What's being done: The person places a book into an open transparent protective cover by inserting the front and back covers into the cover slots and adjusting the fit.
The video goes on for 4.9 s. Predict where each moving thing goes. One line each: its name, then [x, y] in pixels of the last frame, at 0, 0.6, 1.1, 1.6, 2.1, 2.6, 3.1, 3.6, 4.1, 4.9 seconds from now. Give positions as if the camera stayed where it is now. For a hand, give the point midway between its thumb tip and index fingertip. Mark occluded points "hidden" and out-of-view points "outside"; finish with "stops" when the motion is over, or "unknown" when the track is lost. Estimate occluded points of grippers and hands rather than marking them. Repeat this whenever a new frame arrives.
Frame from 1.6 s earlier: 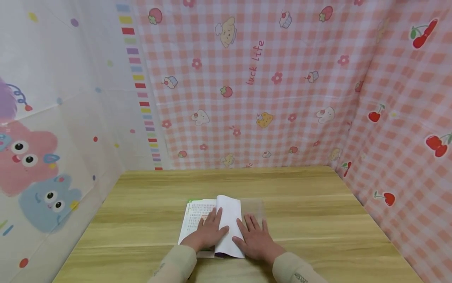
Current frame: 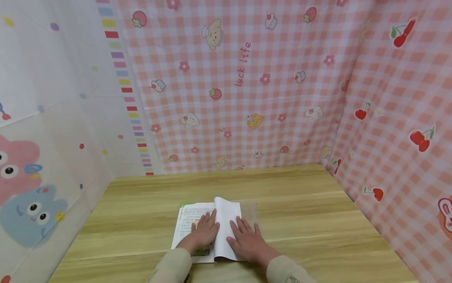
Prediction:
left hand: [217, 212] [219, 214] [218, 213] [219, 214] [220, 215] [221, 217] [220, 218] [223, 223] [224, 228] [223, 223]

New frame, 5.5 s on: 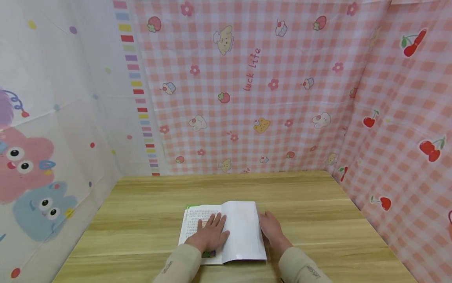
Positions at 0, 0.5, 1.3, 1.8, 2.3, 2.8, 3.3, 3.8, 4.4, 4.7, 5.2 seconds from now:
transparent plastic book cover: [259, 224] [257, 221] [239, 223] [226, 231] [219, 232] stops
left hand: [226, 220] [230, 215] [230, 201] [226, 201] [213, 214] [209, 214] [216, 221] [218, 217] [216, 218] [217, 219] [210, 219]
right hand: [260, 210] [248, 208] [234, 196] [225, 206] [224, 224] [223, 231] [227, 226] unknown

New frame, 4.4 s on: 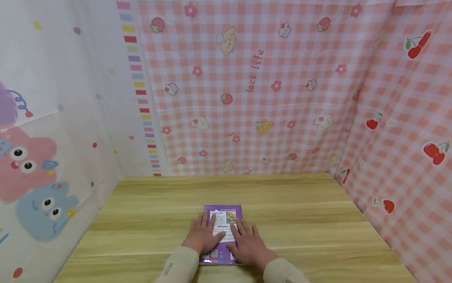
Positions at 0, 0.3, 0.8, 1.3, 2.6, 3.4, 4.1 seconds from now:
purple children's storybook: [221, 233] [221, 234] [222, 234] [223, 234] [243, 205] [238, 215] [241, 228]
transparent plastic book cover: [221, 233] [221, 234] [222, 234] [223, 234] [243, 205] [238, 215] [241, 228]
left hand: [218, 220] [219, 221] [212, 220] [227, 225] [241, 195] [218, 195] [232, 228]

